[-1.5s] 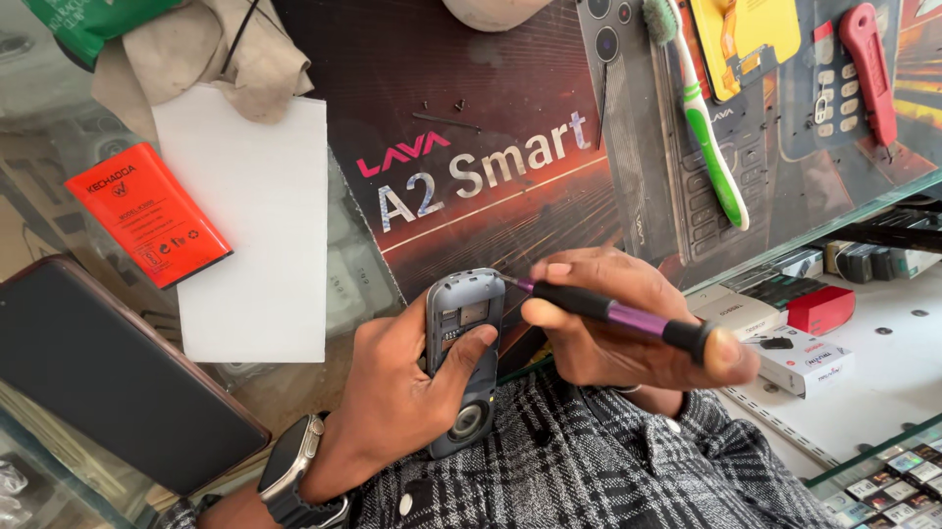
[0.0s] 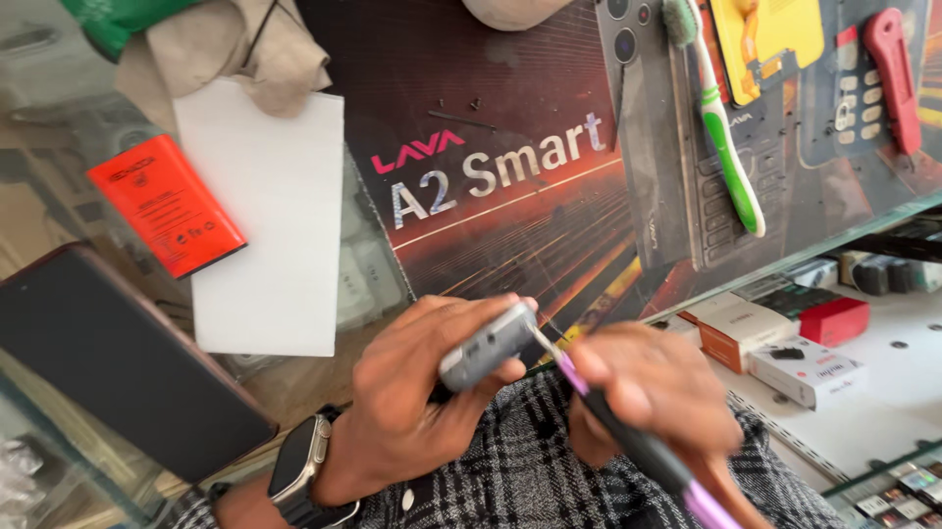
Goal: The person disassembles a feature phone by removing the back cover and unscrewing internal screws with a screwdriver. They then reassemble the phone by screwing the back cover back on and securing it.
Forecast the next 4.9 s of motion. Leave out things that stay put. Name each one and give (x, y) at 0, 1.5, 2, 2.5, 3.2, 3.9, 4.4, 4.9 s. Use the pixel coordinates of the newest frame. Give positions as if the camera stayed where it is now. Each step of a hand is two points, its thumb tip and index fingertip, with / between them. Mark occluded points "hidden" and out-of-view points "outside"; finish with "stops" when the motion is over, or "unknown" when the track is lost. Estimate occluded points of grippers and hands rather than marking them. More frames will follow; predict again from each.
grey feature phone: (486, 350) (498, 372) (498, 316) (469, 247) (492, 237) (498, 266) (418, 371) (286, 365)
purple and black screwdriver: (633, 438) (666, 385) (601, 320) (630, 337) (762, 341) (689, 286) hidden hidden
left hand: (532, 370)/(505, 294) (532, 318)/(530, 279) (524, 278)/(523, 264) (497, 209)/(492, 197) (542, 211)/(532, 193) (533, 224)/(523, 203) (348, 280)/(407, 243) (127, 309)/(203, 251)
right hand: (563, 404)/(630, 383) (637, 393)/(700, 332) (578, 334)/(711, 344) (592, 331)/(786, 393) (654, 323)/outside (636, 282)/(826, 279) (782, 362)/(907, 399) (537, 298)/(505, 287)

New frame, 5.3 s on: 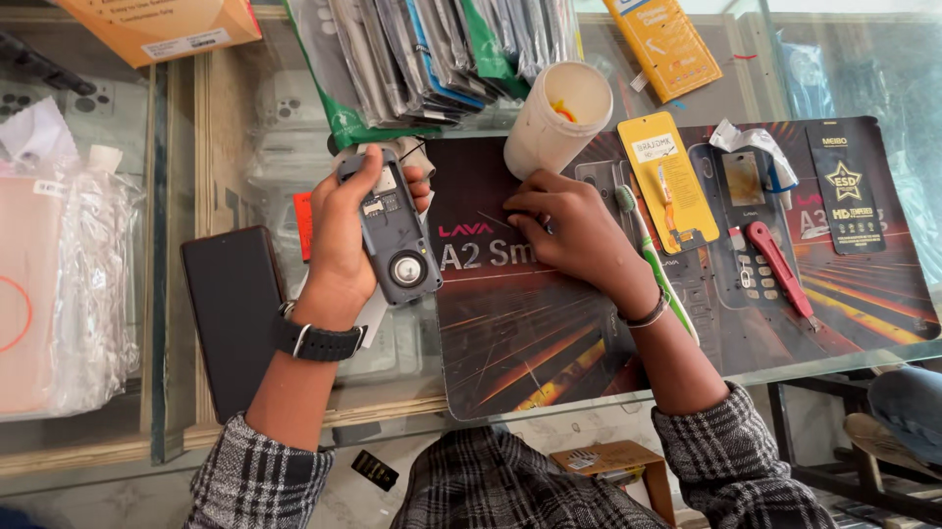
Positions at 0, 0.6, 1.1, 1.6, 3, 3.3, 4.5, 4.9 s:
grey feature phone: (391, 228) (422, 242) (426, 242) (411, 238) (415, 246) (432, 258) (429, 252) (430, 243)
left hand: (372, 150)/(395, 166) (368, 163)/(432, 177) (359, 171)/(434, 194) (351, 184)/(423, 196) (366, 165)/(437, 186) (398, 178)/(442, 193) (399, 180)/(426, 186) (393, 177)/(425, 179)
right hand: (517, 220)/(508, 210) (510, 214)/(519, 211) (473, 231)/(474, 229) (460, 227)/(458, 223) (533, 201)/(524, 190) (506, 211)/(496, 200) (492, 225)/(494, 224) (492, 232)/(495, 230)

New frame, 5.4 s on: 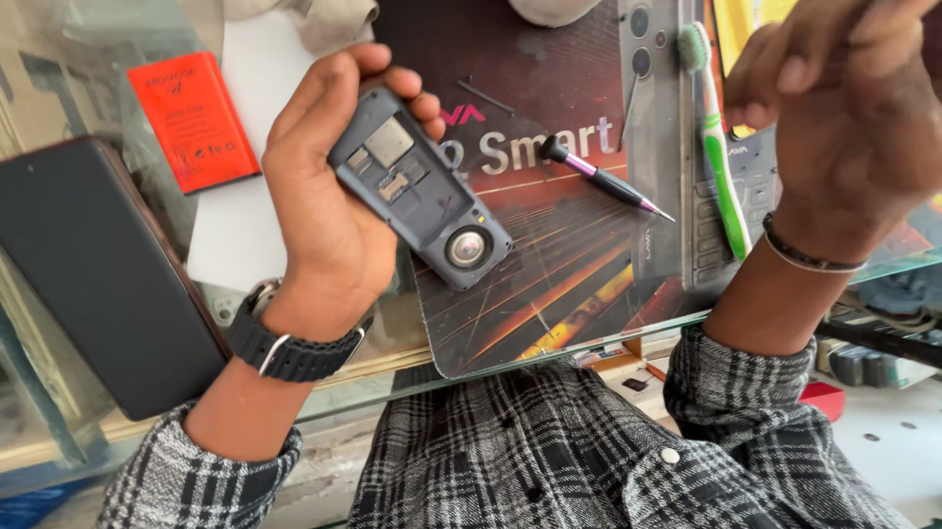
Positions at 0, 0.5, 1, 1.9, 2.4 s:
grey feature phone: (421, 188) (486, 212) (495, 184) (510, 231) (527, 278)
left hand: (330, 61)/(380, 61) (438, 76)/(463, 70) (499, 134)/(491, 79) (497, 166)/(517, 115) (399, 152)/(420, 102)
right hand: (885, 37)/(850, 64) outside outside outside outside

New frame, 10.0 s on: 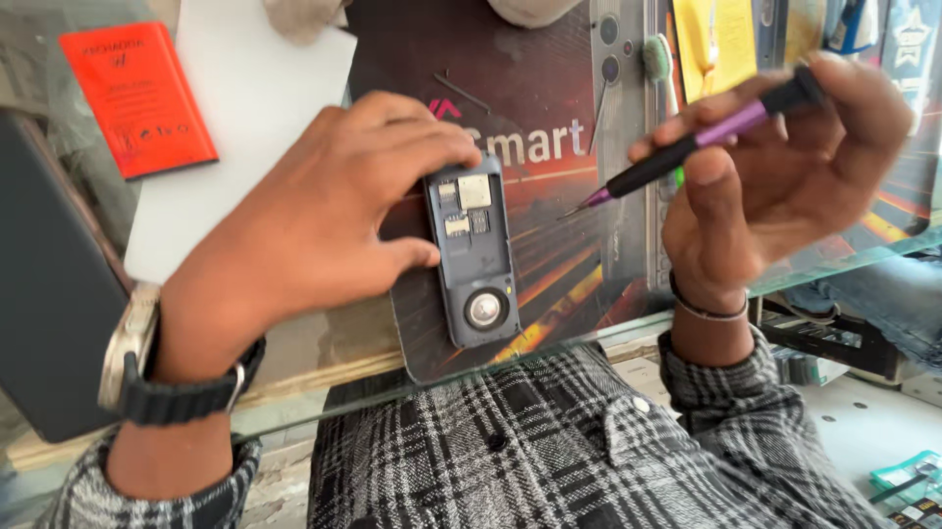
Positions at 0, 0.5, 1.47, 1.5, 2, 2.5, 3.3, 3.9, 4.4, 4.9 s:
purple and black screwdriver: (695, 144) (643, 178) (626, 187) (625, 187) (630, 185) (631, 183) (582, 244) (576, 268) (583, 247) (565, 274)
right hand: (684, 148)/(803, 74) (646, 185)/(732, 124) (629, 184)/(704, 125) (629, 183)/(705, 125) (628, 186)/(708, 118) (628, 187)/(704, 119) (531, 268)/(613, 234) (520, 272)/(564, 249) (520, 259)/(605, 234) (514, 278)/(561, 266)

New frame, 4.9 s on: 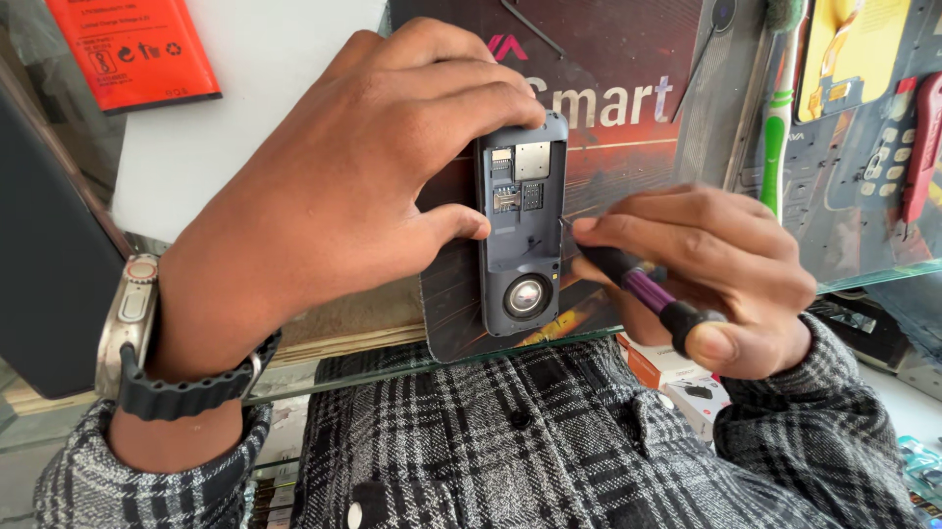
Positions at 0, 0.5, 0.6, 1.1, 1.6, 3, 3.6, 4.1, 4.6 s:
purple and black screwdriver: (639, 284) (662, 260) (659, 254) (659, 248) (660, 251) (654, 242) (656, 258) (668, 270) (748, 249)
left hand: (480, 234)/(529, 115) (479, 236)/(530, 113) (477, 237)/(530, 108) (477, 238)/(526, 108) (475, 235)/(525, 111) (478, 233)/(519, 125) (476, 232)/(522, 121) (477, 237)/(515, 134) (479, 244)/(516, 147)
right hand: (572, 277)/(686, 315) (598, 262)/(706, 285) (601, 250)/(692, 253) (578, 251)/(691, 264) (581, 249)/(709, 245) (586, 252)/(741, 241) (576, 257)/(658, 248) (590, 269)/(732, 303) (641, 225)/(880, 237)

